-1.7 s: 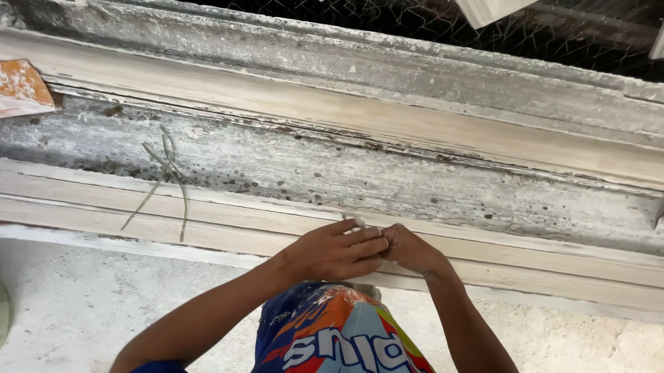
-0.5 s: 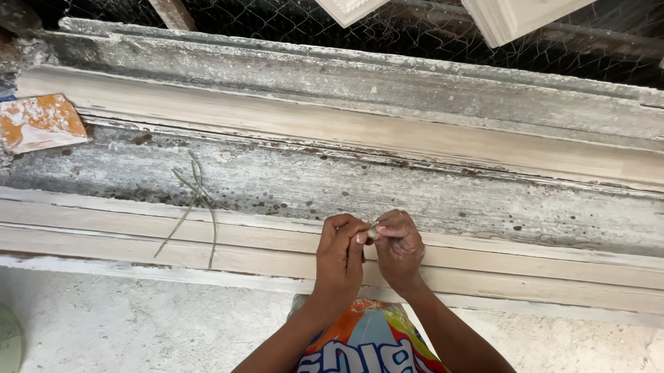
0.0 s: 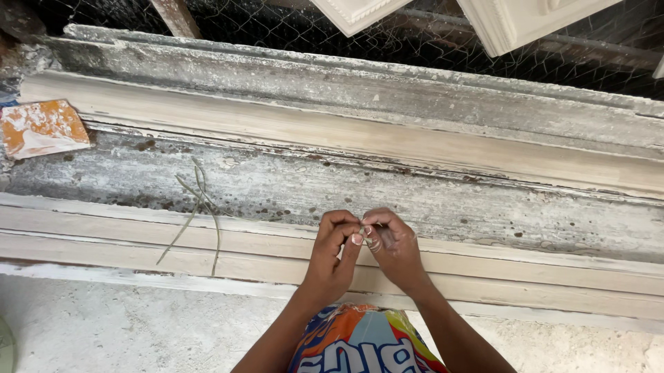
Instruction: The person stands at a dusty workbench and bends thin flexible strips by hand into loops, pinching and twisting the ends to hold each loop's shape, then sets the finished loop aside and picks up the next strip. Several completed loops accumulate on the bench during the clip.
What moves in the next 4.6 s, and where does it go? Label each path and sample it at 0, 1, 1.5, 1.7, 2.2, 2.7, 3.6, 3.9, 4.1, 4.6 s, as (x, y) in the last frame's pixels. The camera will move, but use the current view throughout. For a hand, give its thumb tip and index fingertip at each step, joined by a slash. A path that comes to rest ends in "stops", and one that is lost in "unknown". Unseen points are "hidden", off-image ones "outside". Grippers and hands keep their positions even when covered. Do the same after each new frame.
thin grey-green flexible strip: (364, 230) (362, 230) (374, 215) (366, 226) (370, 230) (367, 224) (373, 238) (355, 234) (357, 230) (368, 237)
left hand: (358, 237)/(364, 231) (367, 230)/(367, 226) (366, 224)/(370, 219) (360, 224)/(367, 223) (357, 235)/(357, 246) (340, 237)/(351, 239) (372, 265)/(375, 267) (347, 224)/(341, 227) (339, 221)/(341, 217) (362, 246)/(358, 249)
right hand: (366, 230)/(365, 223) (374, 224)/(374, 223) (383, 211)/(383, 198) (368, 224)/(362, 213) (391, 224)/(389, 233) (380, 212)/(376, 216) (387, 223)/(390, 225) (373, 243)/(380, 242) (382, 232)/(386, 235) (385, 222)/(389, 223)

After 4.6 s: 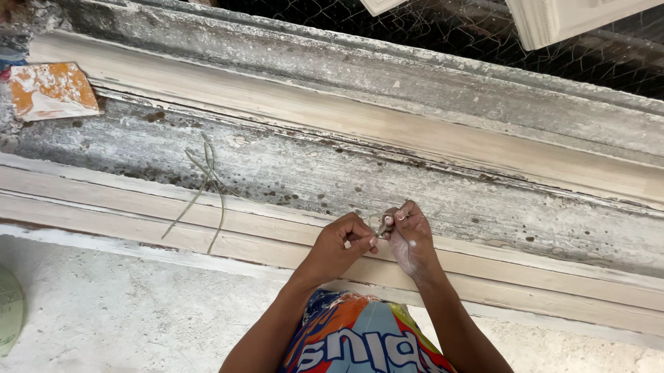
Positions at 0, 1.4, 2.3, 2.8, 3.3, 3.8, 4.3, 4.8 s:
thin grey-green flexible strip: (379, 231) (360, 225) (364, 197) stops
thin grey-green flexible strip: (209, 166) (209, 166) (335, 211) (383, 207) (363, 214) (358, 232) (364, 221) (391, 196)
left hand: (371, 239)/(367, 242) (341, 222)/(337, 224) (320, 214)/(331, 207) (359, 228)/(365, 225) (360, 207)/(365, 208) (361, 209)/(355, 211) (348, 227)/(360, 214) (356, 210)/(356, 209)
right hand: (396, 216)/(400, 218) (374, 211)/(376, 212) (361, 204)/(351, 208) (389, 189)/(377, 196) (370, 203)/(357, 198) (370, 208)/(355, 205) (365, 223)/(362, 221) (369, 215)/(357, 209)

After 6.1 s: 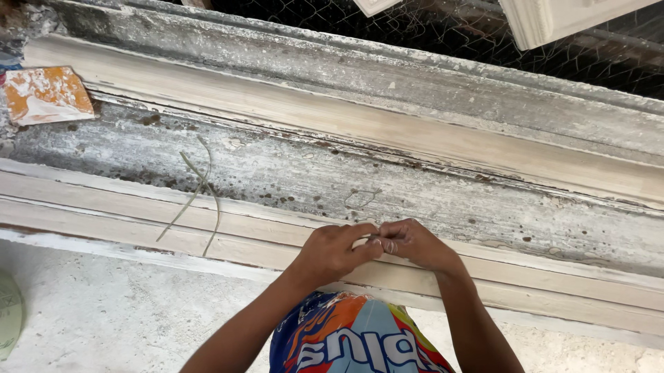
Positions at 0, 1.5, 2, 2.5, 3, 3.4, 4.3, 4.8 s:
thin grey-green flexible strip: (376, 237) (377, 226) (368, 224) (369, 227) (382, 216) (376, 221) (370, 223) (384, 219)
left hand: (366, 252)/(377, 249) (370, 232)/(374, 228) (364, 223)/(365, 224) (373, 228)/(371, 222) (371, 223)/(374, 212) (360, 217)/(363, 213) (359, 232)/(360, 244) (357, 232)/(369, 235)
right hand: (378, 247)/(370, 242) (379, 222)/(380, 214) (368, 226)/(372, 218) (383, 222)/(382, 217) (405, 203)/(401, 200) (377, 216)/(369, 217) (390, 219)/(391, 229) (401, 209)/(394, 205)

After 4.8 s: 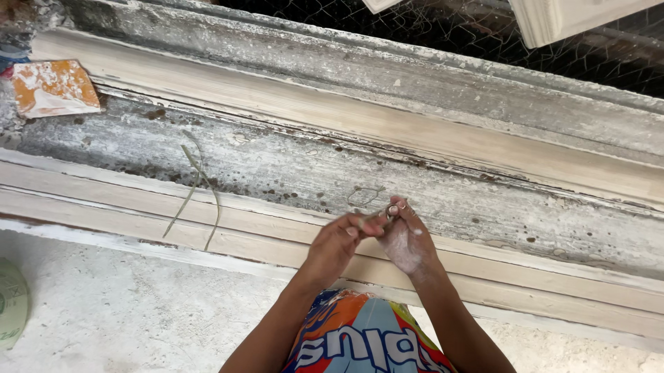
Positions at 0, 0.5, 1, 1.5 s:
thin grey-green flexible strip: (387, 217) (356, 226) (404, 230) (389, 228)
left hand: (359, 229)/(371, 231) (344, 206)/(352, 203) (395, 255)/(393, 257) (367, 227)/(370, 228)
right hand: (404, 207)/(397, 202) (376, 241)/(380, 247) (419, 219)/(423, 222) (410, 228)/(417, 232)

